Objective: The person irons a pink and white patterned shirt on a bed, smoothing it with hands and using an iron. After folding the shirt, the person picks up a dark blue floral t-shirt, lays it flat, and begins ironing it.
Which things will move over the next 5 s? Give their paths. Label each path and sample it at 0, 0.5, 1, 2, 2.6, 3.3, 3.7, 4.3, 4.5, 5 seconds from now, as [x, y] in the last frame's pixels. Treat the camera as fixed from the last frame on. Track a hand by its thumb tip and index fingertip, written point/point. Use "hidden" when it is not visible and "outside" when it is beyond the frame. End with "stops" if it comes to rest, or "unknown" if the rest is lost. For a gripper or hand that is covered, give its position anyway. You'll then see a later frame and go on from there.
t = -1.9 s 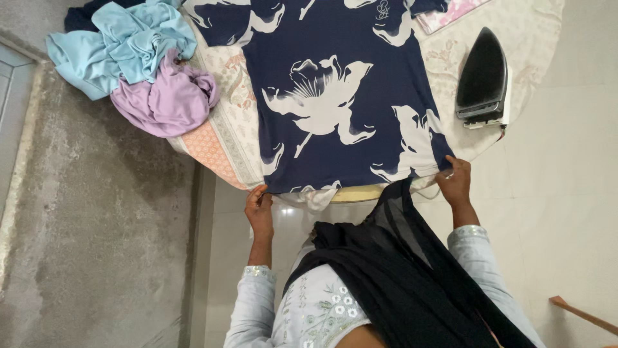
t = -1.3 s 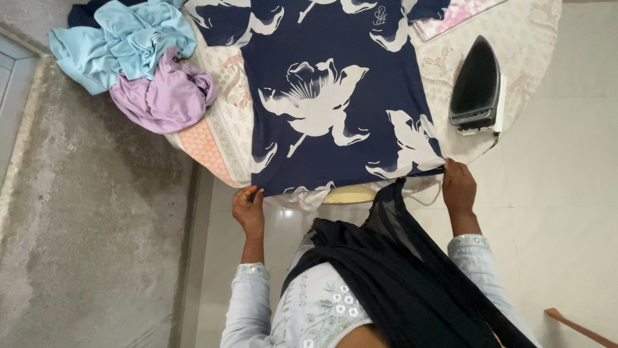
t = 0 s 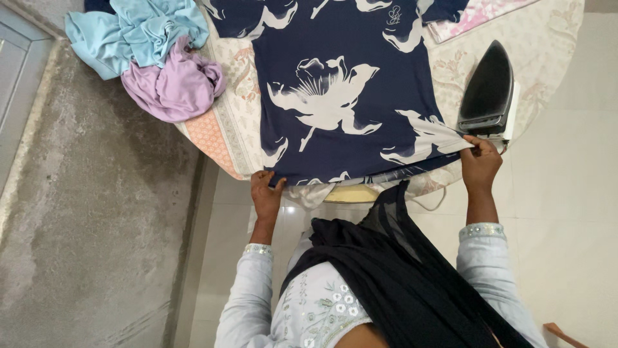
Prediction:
left hand: [284, 180]/[272, 171] [276, 179]/[269, 173] [243, 179]/[243, 168] [252, 180]/[247, 172] [293, 201]/[291, 204] [257, 171]/[251, 176] [249, 183]/[250, 186] [280, 159]/[262, 145] [282, 168]/[261, 153] [290, 149]/[276, 137]
right hand: [462, 143]/[465, 137] [463, 130]/[466, 124] [457, 134]/[459, 130] [453, 159]/[456, 153] [408, 180]/[409, 188] [428, 159]/[447, 156] [445, 161]/[446, 164] [405, 154]/[426, 135] [409, 170]/[428, 152] [478, 169]/[481, 168]

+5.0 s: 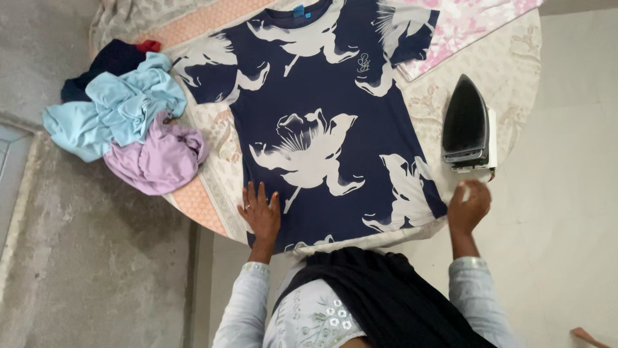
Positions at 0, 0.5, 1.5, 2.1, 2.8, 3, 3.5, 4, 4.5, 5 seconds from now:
white iron with dark soleplate: [468, 127] [468, 103] [375, 60] [355, 34] [356, 10] [354, 12] [356, 5] [356, 3] [347, 6] [339, 1]
left hand: [276, 193]/[261, 183] [320, 133]/[309, 118] [320, 135]/[310, 120] stops
right hand: [461, 184]/[464, 182] [483, 128]/[490, 127] [392, 84]/[391, 70] [371, 58]/[378, 33] [369, 34]/[379, 7] [370, 37]/[378, 10] [371, 34]/[382, 6] [371, 30]/[382, 3] [366, 38]/[374, 12] [359, 31]/[362, 5]

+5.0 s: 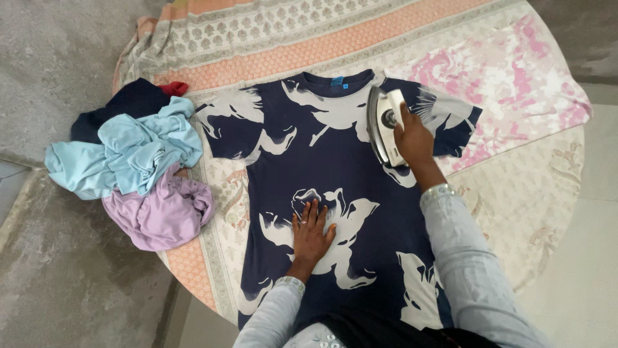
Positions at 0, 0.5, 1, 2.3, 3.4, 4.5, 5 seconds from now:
white iron with dark soleplate: [389, 127] [387, 120] [386, 125] [367, 160] [399, 204] [411, 195] [415, 209]
right hand: [395, 126]/[403, 102] [394, 120]/[403, 96] [393, 125]/[401, 101] [377, 160]/[381, 133] [406, 211]/[420, 188] [417, 201]/[435, 178] [422, 214]/[441, 192]

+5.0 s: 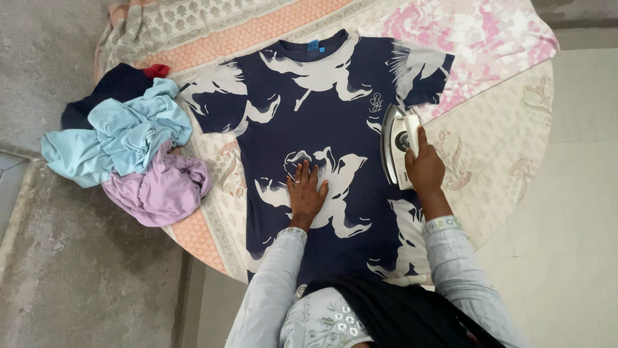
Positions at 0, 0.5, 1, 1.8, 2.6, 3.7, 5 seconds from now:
white iron with dark soleplate: [402, 147] [395, 161] [389, 185] [370, 173] [347, 128] [343, 87] [295, 80]
right hand: [408, 150]/[423, 126] [403, 167]/[414, 142] [399, 194]/[409, 169] [380, 181]/[386, 156] [359, 132]/[360, 105] [350, 87]/[352, 57] [301, 76]/[297, 49]

